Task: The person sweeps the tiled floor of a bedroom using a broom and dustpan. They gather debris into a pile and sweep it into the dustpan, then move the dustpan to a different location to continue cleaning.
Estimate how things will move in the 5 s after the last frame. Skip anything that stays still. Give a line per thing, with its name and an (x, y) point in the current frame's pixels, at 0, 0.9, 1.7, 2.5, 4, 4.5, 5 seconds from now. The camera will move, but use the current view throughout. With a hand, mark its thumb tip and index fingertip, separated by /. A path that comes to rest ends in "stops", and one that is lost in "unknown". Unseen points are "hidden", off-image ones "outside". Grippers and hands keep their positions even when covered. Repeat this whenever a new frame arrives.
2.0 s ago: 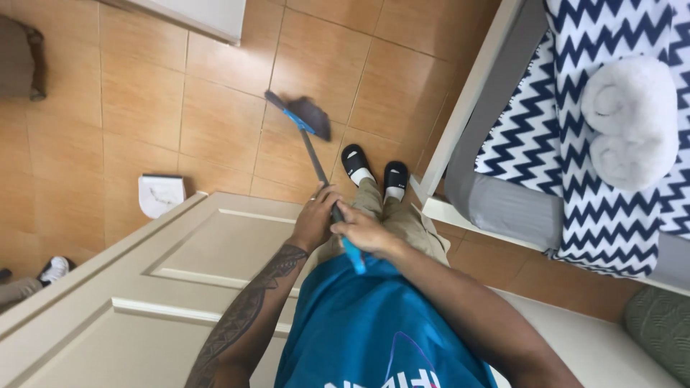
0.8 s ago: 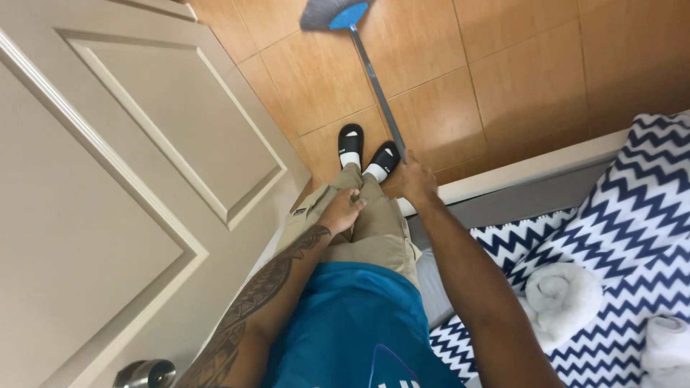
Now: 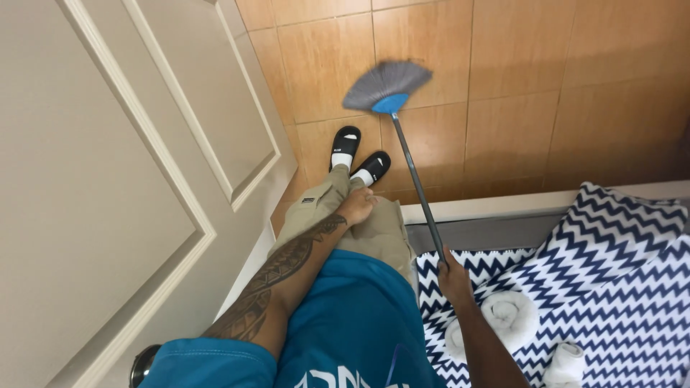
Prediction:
blue and grey broom: (411, 167) (414, 154) (339, 115) (373, 48) (309, 25) (290, 3) outside
left hand: (377, 196)/(374, 194) (319, 207)/(318, 203) (365, 150)/(344, 145) (333, 177)/(331, 174) outside unknown
right hand: (441, 262)/(446, 244) (504, 239)/(499, 218) (437, 190)/(428, 168) (492, 123)/(485, 107) (372, 121)/(373, 103) (344, 94)/(347, 76) (387, 133)/(393, 118)

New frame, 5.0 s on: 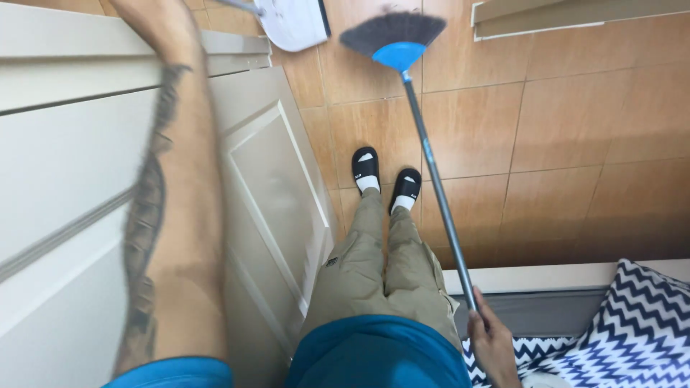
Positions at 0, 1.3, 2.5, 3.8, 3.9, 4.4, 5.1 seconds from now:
blue and grey broom: (428, 156) (446, 166) (477, 230) (496, 299) (495, 300) (464, 270) (568, 315)
white long-handled dustpan: (289, 19) (340, 181) (367, 250) (385, 263) (387, 267) (391, 293) (396, 277)
left hand: outside (287, 242)/(278, 240) (320, 295)/(314, 293) (322, 298)/(317, 295) (324, 300)/(319, 297) (319, 325)/(319, 320) (350, 301)/(346, 296)
right hand: (474, 313)/(476, 290) (483, 254)/(485, 235) (519, 310)/(519, 293) outside/(521, 387) outside/(522, 380) (499, 332)/(494, 308) outside/(564, 381)

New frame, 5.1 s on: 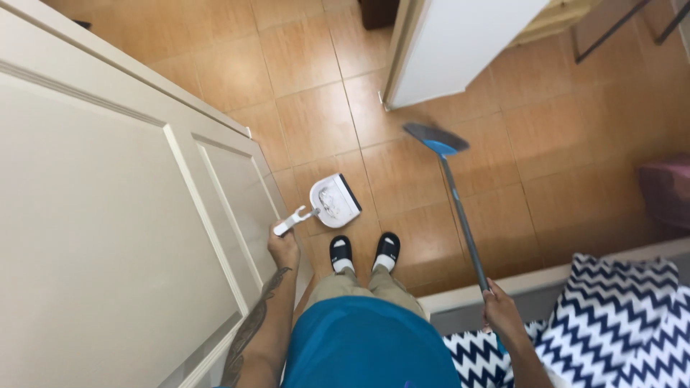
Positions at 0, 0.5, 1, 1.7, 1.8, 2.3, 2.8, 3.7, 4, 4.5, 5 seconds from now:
blue and grey broom: (458, 207) (461, 220) (444, 197) (451, 216) (457, 200) (363, 242) (408, 120) (394, 203) (382, 141) (395, 267) (437, 164)
white long-handled dustpan: (326, 207) (326, 209) (325, 196) (310, 209) (308, 212) (296, 212) (319, 212) (330, 274) (337, 295) (343, 300) (347, 304)
left hand: (288, 223)/(285, 221) (295, 235)/(293, 238) (312, 202)/(308, 197) (274, 221)/(274, 220) (272, 225)/(272, 222) (263, 223)/(262, 223) (300, 258)/(298, 257) (340, 321)/(336, 322) (347, 344)/(344, 343) (344, 349)/(342, 349) (348, 352)/(344, 350)
right hand: (489, 292)/(488, 280) (472, 266)/(473, 271) (447, 239)/(448, 245) (491, 272)/(491, 254) (481, 243)/(480, 232) (421, 305)/(417, 285) (447, 146)/(438, 141) (477, 190)/(465, 187) (429, 149)/(426, 149) (463, 262)/(453, 251) (471, 172)/(475, 175)

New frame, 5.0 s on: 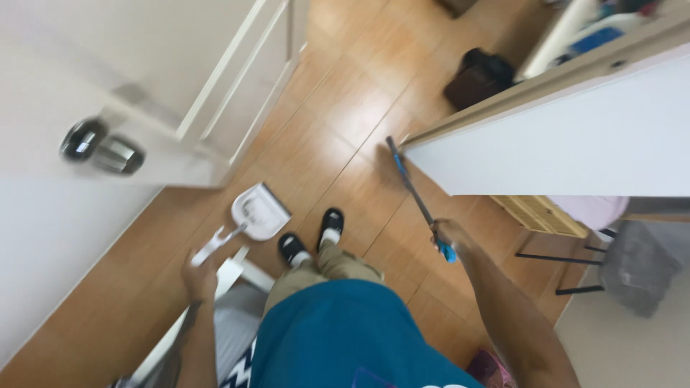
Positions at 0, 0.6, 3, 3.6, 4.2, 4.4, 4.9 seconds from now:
blue and grey broom: (417, 199) (348, 226) (379, 231) (401, 199) (371, 237) (416, 222) (332, 254)
cream panelled door with metal knob: (162, 81) (162, 81) hidden (222, 37) stops
left hand: (210, 252)/(207, 247) (213, 277)/(189, 259) unknown
right hand: (432, 226)/(429, 232) (412, 258)/(402, 252) (421, 273)/(415, 259) (438, 241)/(434, 229) (413, 285)/(407, 274) (453, 270)/(447, 261) (366, 281)/(360, 274)

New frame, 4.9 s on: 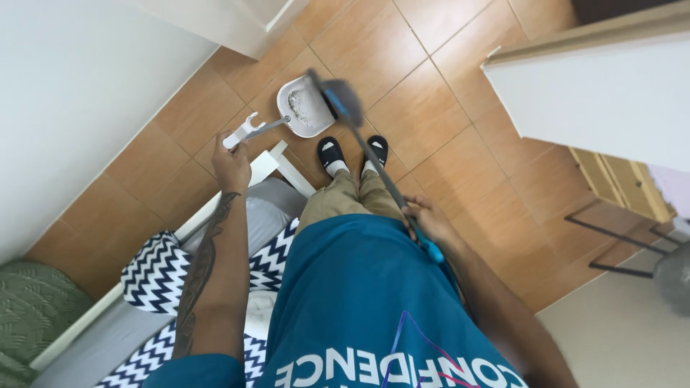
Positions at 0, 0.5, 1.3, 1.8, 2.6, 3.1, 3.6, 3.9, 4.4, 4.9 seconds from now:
blue and grey broom: (377, 167) (431, 129) (386, 63) (268, 103) (187, 186) (239, 103) (335, 106) (360, 79) (242, 110) (366, 60)
white long-handled dustpan: (294, 114) (269, 119) (286, 122) (295, 146) (287, 157) (291, 156) (305, 150) (313, 153) (314, 152) (313, 147)
left hand: (242, 138)/(235, 133) (213, 172)/(207, 168) (268, 178)/(258, 176) (307, 193)/(292, 193) (314, 204)/(295, 199) (310, 205)/(295, 199) (324, 207)/(310, 201) (323, 208)/(313, 204) (323, 211)/(314, 206) (326, 209)/(315, 201)
right hand: (408, 206)/(403, 196) (497, 201)/(486, 183) (463, 79)/(445, 65) (365, 84)/(335, 73) (224, 161)/(209, 159) (303, 91)/(294, 78) (406, 98)/(397, 86) (446, 68)/(432, 56) (324, 102)/(307, 94) (464, 53)/(444, 48)

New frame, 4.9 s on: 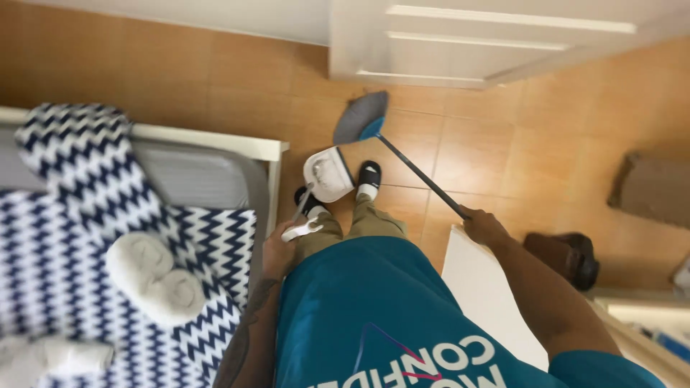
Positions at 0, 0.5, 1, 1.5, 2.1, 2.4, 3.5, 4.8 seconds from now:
blue and grey broom: (410, 167) (426, 219) (483, 226) (431, 250) (484, 229) (402, 256) (379, 238) (398, 352)
white long-handled dustpan: (320, 181) (338, 192) (341, 204) (349, 220) (334, 230) (326, 242) (295, 317) outside
left hand: (297, 235)/(294, 222) (296, 233)/(298, 221) (293, 237)/(291, 224) (298, 235)/(295, 232) (284, 263)/(280, 255) (292, 266)/(288, 261) (282, 384)/(281, 377) outside
right hand: (468, 223)/(458, 207) (436, 279)/(435, 265) (474, 287)/(476, 274) (423, 296)/(428, 284) (485, 277)/(486, 263) (412, 306)/(414, 290) (399, 275)/(399, 256) outside/(466, 372)

